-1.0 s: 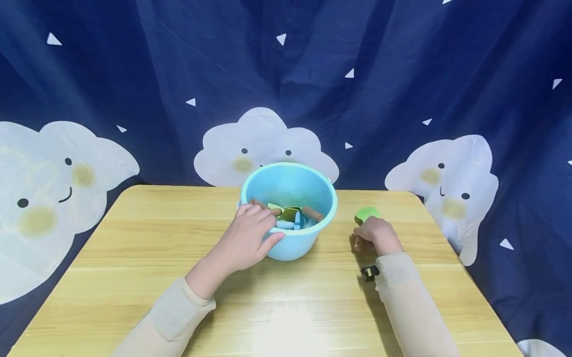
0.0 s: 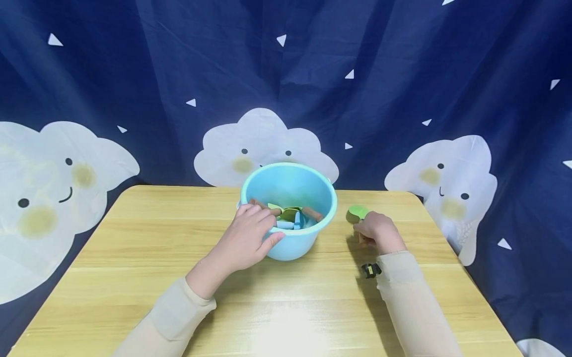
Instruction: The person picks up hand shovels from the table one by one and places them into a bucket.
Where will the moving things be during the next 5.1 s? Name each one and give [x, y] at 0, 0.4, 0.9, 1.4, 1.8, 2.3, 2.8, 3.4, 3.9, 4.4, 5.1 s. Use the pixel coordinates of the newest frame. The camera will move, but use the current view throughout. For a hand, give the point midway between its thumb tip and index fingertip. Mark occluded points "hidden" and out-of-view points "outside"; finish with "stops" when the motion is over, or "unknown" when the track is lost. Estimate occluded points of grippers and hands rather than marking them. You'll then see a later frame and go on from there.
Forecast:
green hand shovel: [360, 213] [356, 212] [351, 212] [348, 210] [346, 210] [343, 211] [343, 214] [343, 214] [352, 205] [361, 193] [360, 178]
right hand: [362, 236] [361, 234] [361, 230] [360, 224] [359, 223] [356, 220] [357, 220] [359, 218] [372, 210] [382, 200] [387, 187]

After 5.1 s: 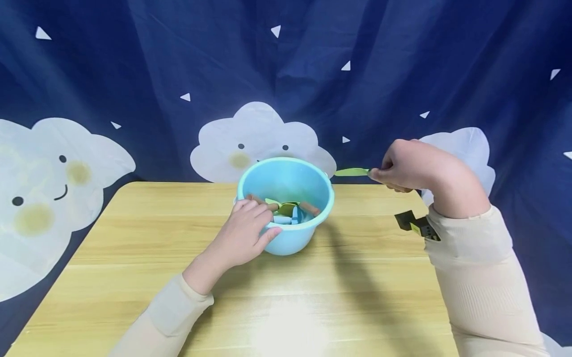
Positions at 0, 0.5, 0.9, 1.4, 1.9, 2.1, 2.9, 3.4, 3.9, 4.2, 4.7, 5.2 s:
green hand shovel: [357, 173] [341, 169] [326, 175] [313, 182] [303, 190] [301, 192] [296, 196] [292, 198] stops
right hand: [383, 182] [369, 178] [354, 180] [338, 185] [324, 189] [322, 191] [314, 192] [309, 195] [308, 197] stops

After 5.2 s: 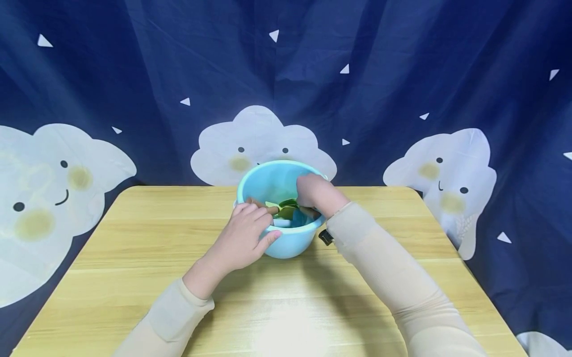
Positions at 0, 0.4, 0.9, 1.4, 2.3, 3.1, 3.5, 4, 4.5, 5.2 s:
right hand: [307, 204] [307, 202] [308, 202] [308, 203] [307, 199] [304, 200] [303, 199] [304, 198] [308, 203] [301, 214]

